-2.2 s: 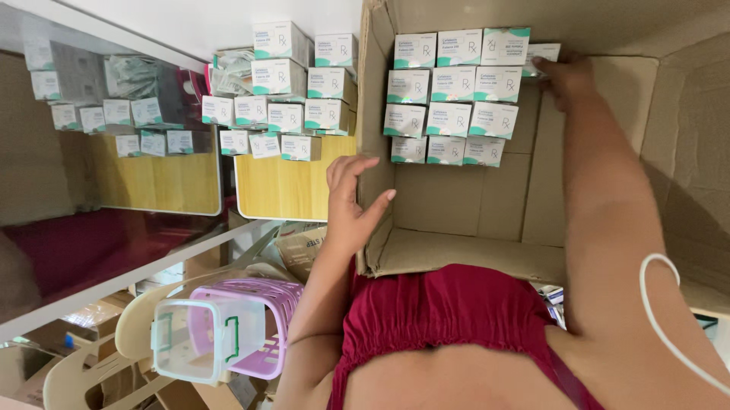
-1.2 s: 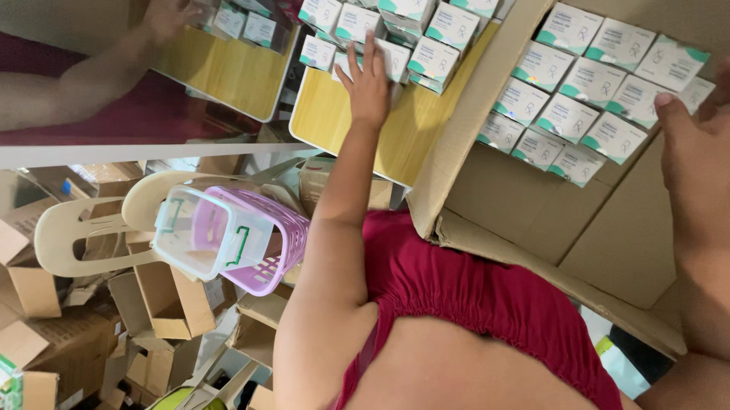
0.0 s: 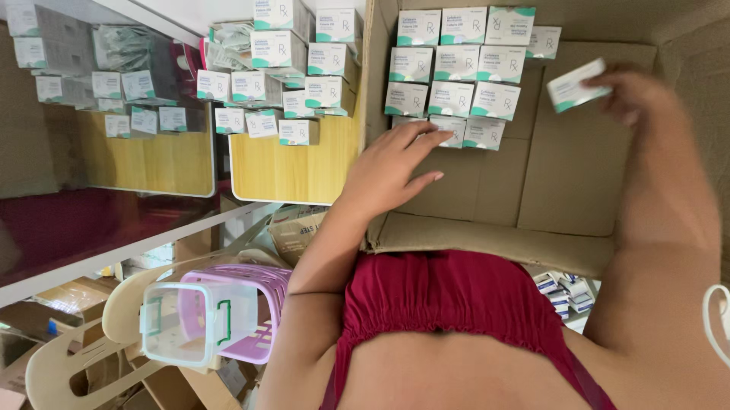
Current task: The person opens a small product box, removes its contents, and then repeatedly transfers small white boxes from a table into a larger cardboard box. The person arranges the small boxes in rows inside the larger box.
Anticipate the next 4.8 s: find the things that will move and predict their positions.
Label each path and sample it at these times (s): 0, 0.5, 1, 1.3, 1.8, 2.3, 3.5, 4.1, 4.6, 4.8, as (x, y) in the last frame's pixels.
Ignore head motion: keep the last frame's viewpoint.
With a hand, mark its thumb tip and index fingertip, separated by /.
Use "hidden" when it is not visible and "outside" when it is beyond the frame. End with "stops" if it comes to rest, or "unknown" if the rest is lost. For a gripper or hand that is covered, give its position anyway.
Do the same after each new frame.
small white and teal medicine box: (578, 85) (523, 70) (443, 96) stops
small white and teal medicine box: (297, 132) (297, 132) (293, 117) (295, 115) (269, 135) (518, 64) (541, 102) (474, 102) stops
small white and teal medicine box: (262, 123) (262, 123) (262, 123) (262, 123) (262, 123) (262, 123) (262, 123) (251, 101) (259, 137) (276, 143)
left hand: (436, 173)/(445, 133) (372, 139)/(364, 115) (310, 147)/(308, 111) (315, 147)/(312, 118) (306, 132)/(258, 123) (455, 174)/(441, 122) (305, 107)/(280, 95) (289, 130)/(254, 100) (280, 135)/(243, 129) (284, 138)/(244, 128)
right hand: (589, 88)/(603, 82) (528, 71)/(547, 66) (567, 26)/(583, 14) (541, 44)/(568, 7) (458, 92)/(481, 59) (530, 90)/(580, 16) (551, 100)/(551, 102) outside (497, 13)/outside (446, 68)/(451, 43)

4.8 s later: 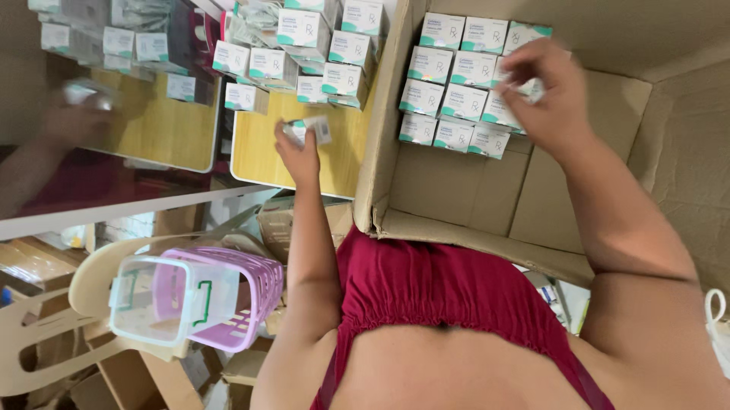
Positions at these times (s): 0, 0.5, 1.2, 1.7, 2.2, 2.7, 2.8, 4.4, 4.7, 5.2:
small white and teal medicine box: (309, 131) (489, 66) (570, 60) (550, 23) stops
small white and teal medicine box: (268, 65) (268, 65) (268, 65) (268, 65) (306, 29) (477, 41) (515, 39) (511, 53) stops
small white and teal medicine box: (242, 97) (242, 97) (242, 97) (242, 97) (242, 97) (242, 97) (242, 97) (250, 59) (262, 90) (461, 36)
left hand: (315, 127)/(277, 111) (454, 161)/(436, 93) (438, 168)/(440, 144) (315, 96)/(281, 72) (314, 49)/(315, 24) (462, 87)/(476, 20) (494, 89)/(517, 13) (287, 83)/(252, 51) (289, 90)/(252, 92) (488, 117)/(492, 55)
right hand: (499, 87)/(510, 65) (498, 107)/(544, 48) (593, 58)/(597, 63) outside (549, 73)/(561, 39) (512, 89)/(527, 2) (519, 81)/outside (598, 39)/(614, 13) (597, 53)/(614, 27) (490, 108)/(513, 37)

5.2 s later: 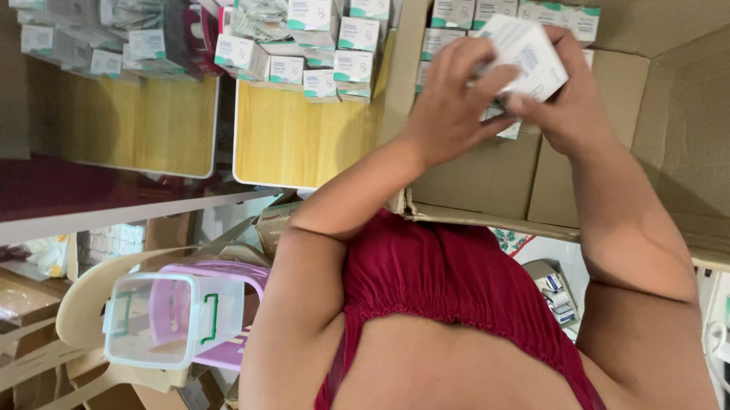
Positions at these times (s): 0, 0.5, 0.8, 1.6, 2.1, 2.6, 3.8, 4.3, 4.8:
small white and teal medicine box: (522, 59) (585, 96) (582, 94) (551, 84) (542, 89) stops
small white and teal medicine box: (237, 55) (237, 55) (237, 55) (237, 55) (241, 61) (383, 49) (529, 130) (525, 119) (536, 124)
left hand: (514, 120)/(520, 61) (484, 100)/(453, 33) (481, 104)/(453, 38) (438, 76)/(399, 30) (279, 80)/(237, 52) (413, 80)/(368, 40) (460, 147)/(471, 104) (466, 143)/(477, 102) (341, 68)/(319, 51)
right hand: (519, 112)/(533, 38) (579, 112)/(599, 83) (583, 112)/(596, 81) (559, 95)/(600, 52) (557, 79)/(589, 19) (527, 81)/(535, 12) (540, 129)/(554, 106) (535, 121)/(533, 126) (579, 106)/(590, 115)

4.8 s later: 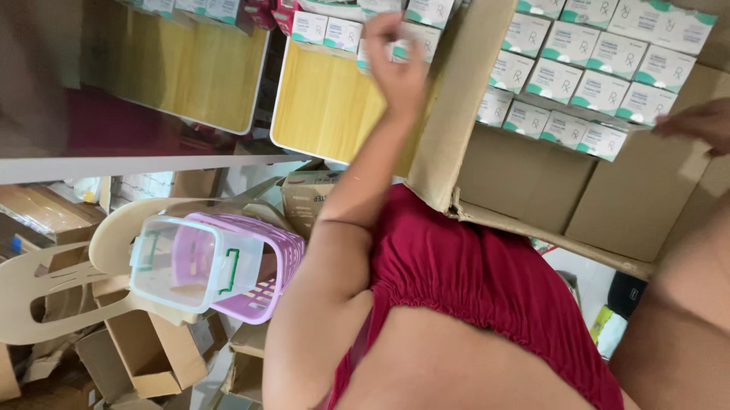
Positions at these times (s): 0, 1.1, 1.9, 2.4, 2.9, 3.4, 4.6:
small white and teal medicine box: (417, 42) (555, 121) (483, 139) (487, 129) (520, 130) stops
small white and teal medicine box: (368, 55) (368, 55) (371, 51) (384, 60) (471, 66) (584, 116) (525, 145)
left hand: (418, 37)/(400, 14) (531, 146)/(522, 55) (385, 77)/(386, 46) (375, 78)/(384, 47) (448, 94)/(439, 54) (535, 144)/(560, 89) (414, 91)/(413, 48)
right hand: (655, 121)/(662, 132) (558, 136)/(557, 90) (491, 142)/(505, 127) (494, 146)/(508, 121) (519, 125)/(529, 49) (567, 147)/(578, 79) (531, 155)/(542, 144)

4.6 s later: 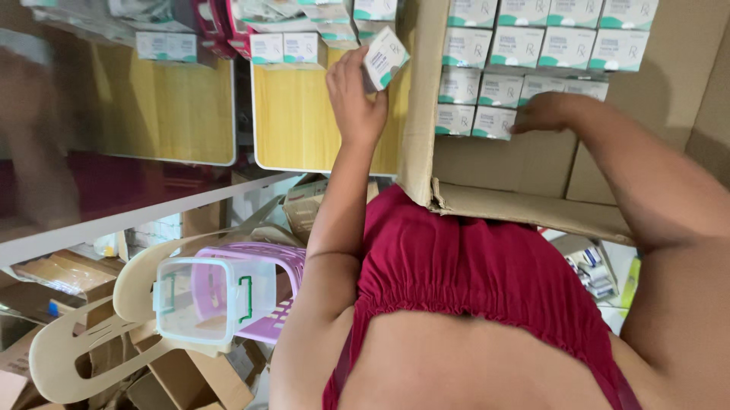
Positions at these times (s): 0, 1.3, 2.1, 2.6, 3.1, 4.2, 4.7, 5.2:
small white and teal medicine box: (494, 123) (454, 124) stops
small white and teal medicine box: (383, 58) (543, 120) (538, 115) (556, 125) (568, 132) (492, 127) stops
small white and teal medicine box: hidden hidden outside (598, 113) (570, 131) (527, 132) stops
small white and teal medicine box: hidden hidden hidden (323, 9) (323, 9) outside (459, 88) (439, 89)
left hand: (376, 92)/(363, 51) (511, 133)/(523, 94) (395, 5)/outside (518, 113)/(521, 31) (498, 121)/(512, 70) (340, 12)/outside (466, 123)/(439, 87) (309, 58)/(273, 40)
right hand: (509, 132)/(520, 119) (539, 122)/(576, 101) (543, 56)/(536, 11) (595, 128)/(604, 90) (569, 134)/(591, 114) (558, 81)/(575, 24) (491, 126)/(481, 30) (442, 93)/(450, 68)

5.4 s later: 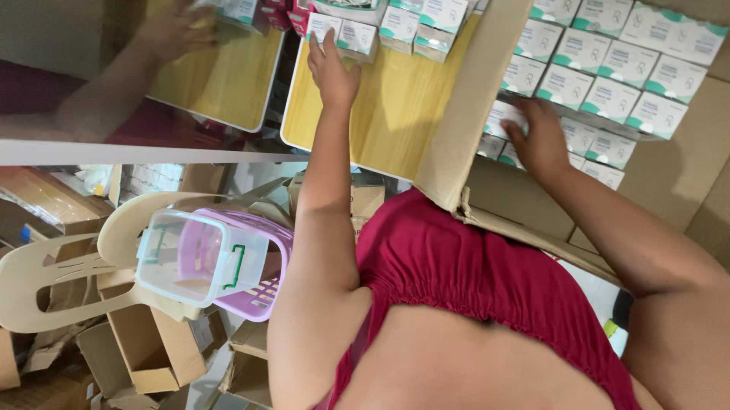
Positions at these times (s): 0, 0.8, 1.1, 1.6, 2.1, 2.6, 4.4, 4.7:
small white and teal medicine box: (357, 38) (373, 67) (390, 80) (573, 121) (546, 134) (555, 122) (548, 121) (548, 121)
small white and teal medicine box: (323, 28) (330, 57) (344, 72) (344, 72) (343, 74) (374, 73) (495, 139) (495, 139)
left hand: (357, 67)/(330, 29) (364, 90)/(353, 50) (386, 96)/(372, 66) (496, 146)/(491, 73) (354, 92)/(326, 44) (379, 93)/(366, 56) (412, 2)/outside outside
right hand: (504, 121)/(516, 106) (540, 111)/(548, 100) (553, 104)/(562, 88) (585, 162)/(595, 87) (555, 145)/(568, 133) (560, 144)/(586, 138) (538, 130)/(550, 117) (590, 116)/(617, 86)

